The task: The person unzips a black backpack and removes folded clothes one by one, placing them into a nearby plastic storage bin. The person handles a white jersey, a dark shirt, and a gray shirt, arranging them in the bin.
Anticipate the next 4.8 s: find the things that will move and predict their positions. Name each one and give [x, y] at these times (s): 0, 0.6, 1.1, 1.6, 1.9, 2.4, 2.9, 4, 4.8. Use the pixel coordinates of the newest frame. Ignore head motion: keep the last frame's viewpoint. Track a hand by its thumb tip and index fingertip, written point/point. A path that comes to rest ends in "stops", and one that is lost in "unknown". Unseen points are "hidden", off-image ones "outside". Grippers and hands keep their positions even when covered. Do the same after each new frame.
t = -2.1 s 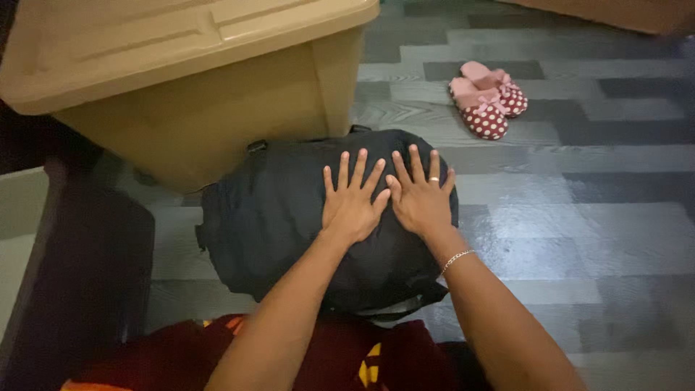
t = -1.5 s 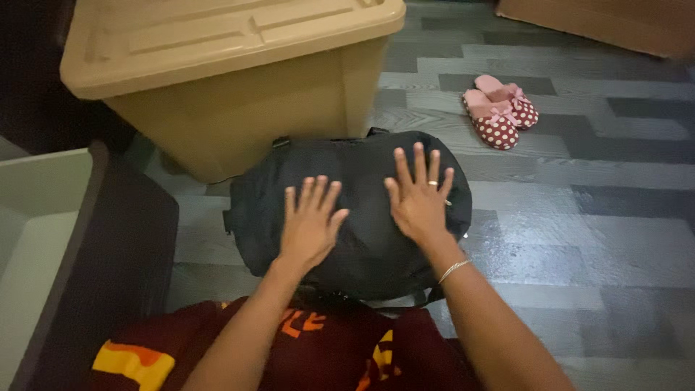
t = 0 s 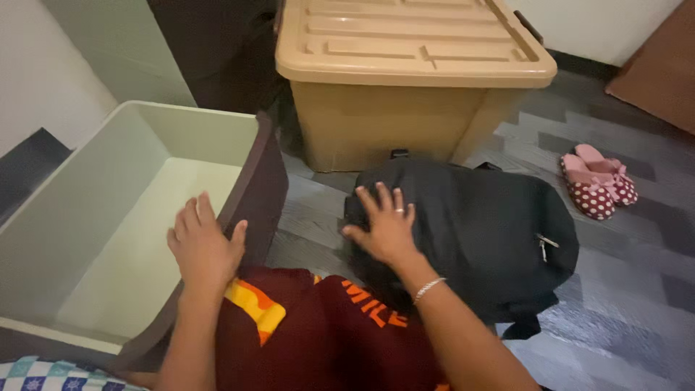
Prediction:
pale green plastic drawer bin with dark brown front: [147, 228] [136, 228] [146, 224] [169, 209] [161, 208] [177, 216] [189, 217] [196, 210] [196, 210]
left hand: [241, 223]/[200, 190] [235, 227]/[216, 204] [245, 241]/[230, 214] [257, 241]/[247, 211] [180, 240]/[149, 217] [85, 286]/[44, 300] [101, 298]/[87, 294] [204, 243]/[158, 213] [470, 225]/[463, 194]
right hand: [347, 233]/[362, 190] [351, 247]/[354, 200] [350, 243]/[355, 197] [345, 240]/[350, 195] [329, 203]/[345, 179] [278, 183]/[318, 172] [276, 190]/[316, 170] [404, 197]/[417, 184] [489, 219]/[499, 195]

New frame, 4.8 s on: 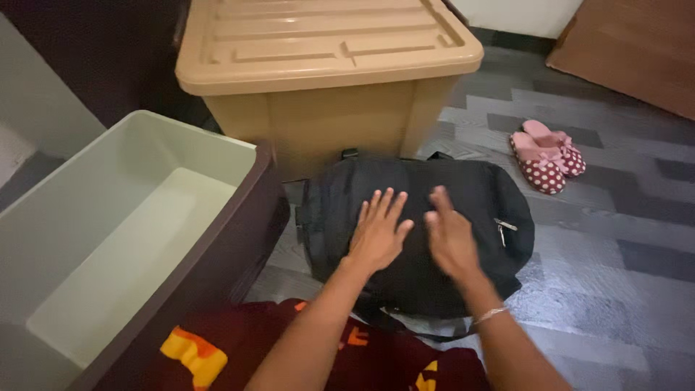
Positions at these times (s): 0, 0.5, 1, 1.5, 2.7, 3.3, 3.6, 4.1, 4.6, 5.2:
tan lidded storage box: [326, 78] [326, 78] [326, 78] [326, 78] [326, 78] [326, 78] [326, 78] [332, 49] [349, 47] [357, 40]
left hand: [412, 223]/[403, 192] [432, 238]/[418, 204] [439, 242]/[439, 213] [440, 238]/[438, 209] [37, 348]/outside [166, 135]/[156, 132] [223, 70]/[234, 86] [235, 59]/[220, 64] [253, 45]/[240, 44] [257, 33]/[257, 42]
right hand: [430, 214]/[439, 188] [447, 224]/[459, 197] [447, 222]/[457, 196] [445, 225]/[456, 201] [264, 129]/[293, 113] [326, 74]/[344, 88] [359, 57]/[370, 81] [360, 48]/[364, 56] [370, 44]/[374, 49] [367, 30]/[375, 41]

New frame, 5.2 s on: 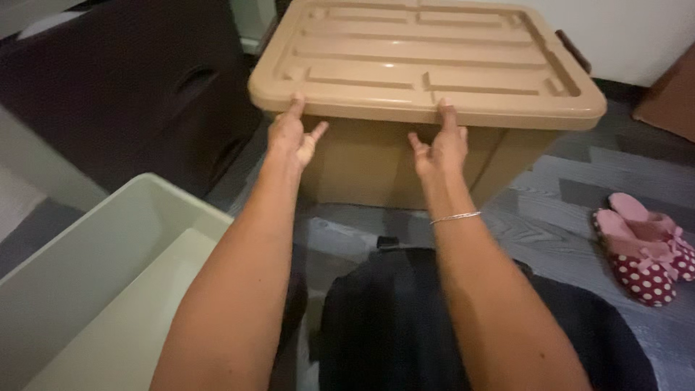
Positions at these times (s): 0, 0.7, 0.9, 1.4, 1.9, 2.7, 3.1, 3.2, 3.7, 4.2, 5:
pale green plastic drawer bin with dark brown front: [125, 299] [125, 299] [123, 355] [142, 345] [187, 317] [190, 311] [179, 313] [179, 292] stops
tan lidded storage box: [421, 100] [414, 112] stops
left hand: [299, 94]/[297, 99] outside outside outside outside outside outside outside/[32, 380] outside outside outside
right hand: [446, 102]/[451, 110] [216, 259]/[236, 220] [230, 281]/[240, 235] [250, 278]/[247, 242] [300, 286]/[304, 268] [290, 385]/[312, 374] [301, 369]/[317, 355] [311, 383]/[324, 360] outside outside outside

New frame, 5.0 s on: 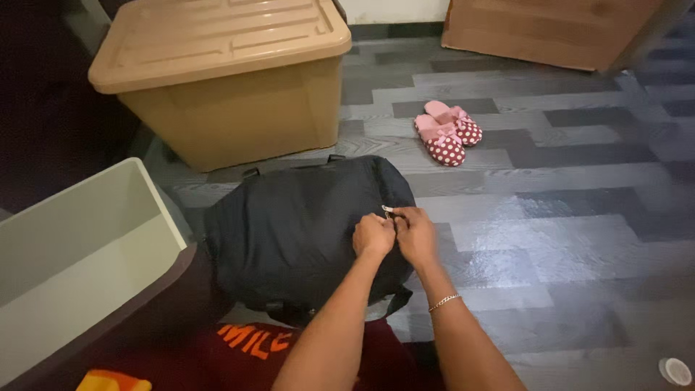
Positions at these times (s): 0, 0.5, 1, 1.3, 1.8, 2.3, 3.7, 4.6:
left hand: [391, 220]/[384, 224] [390, 240]/[388, 246] [389, 239]/[383, 243] [392, 241]/[386, 244] [390, 244]/[384, 248] [391, 244]/[385, 251] [381, 260]/[376, 263] [358, 270]/[355, 275]
right hand: [399, 218]/[397, 211] [396, 221]/[395, 212] [389, 214]/[390, 209] [384, 189]/[386, 189] [373, 160]/[374, 158] [381, 183]/[381, 173] [389, 240]/[390, 233] [389, 241]/[391, 237]

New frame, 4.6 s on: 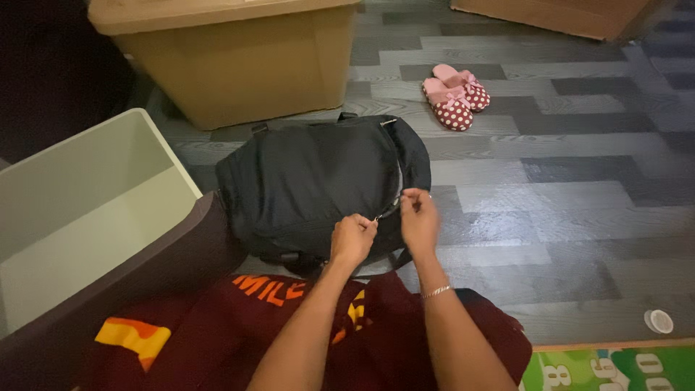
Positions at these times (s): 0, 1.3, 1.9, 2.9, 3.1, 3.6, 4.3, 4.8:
left hand: [374, 224]/[370, 229] [340, 229]/[334, 234] [323, 231]/[317, 236] [290, 235]/[286, 241] [280, 236]/[275, 240] [261, 240]/[257, 246] [235, 224]/[226, 228] [233, 200]/[232, 200]
right hand: [404, 197]/[406, 193] [382, 225]/[381, 219] [383, 226]/[383, 220] [304, 243]/[301, 222] [287, 243]/[280, 225] [275, 241]/[273, 227] [277, 245]/[278, 238] [281, 247]/[281, 240]

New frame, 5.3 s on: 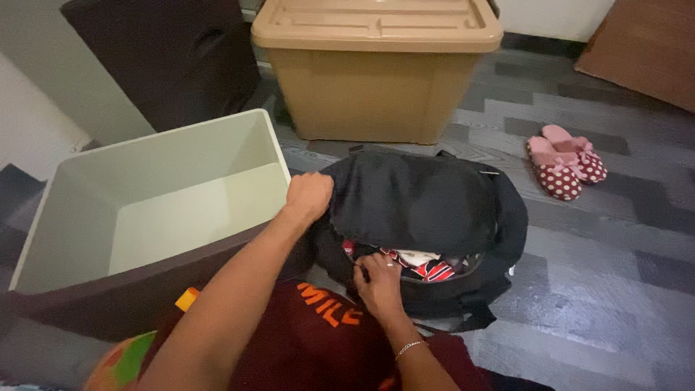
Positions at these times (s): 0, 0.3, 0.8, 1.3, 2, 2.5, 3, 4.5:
left hand: [323, 189]/[320, 191] [313, 180]/[313, 182] [315, 161]/[314, 157] [313, 158]/[315, 155] [320, 179]/[340, 154] [325, 181]/[348, 160] [321, 172]/[349, 159] [336, 148]/[326, 144]
right hand: [356, 269]/[358, 264] [355, 270]/[357, 263] [354, 272]/[356, 264] [355, 272]/[356, 265] [371, 263]/[373, 252] [476, 208]/[476, 195] [499, 191]/[491, 178] [490, 155]/[492, 154]

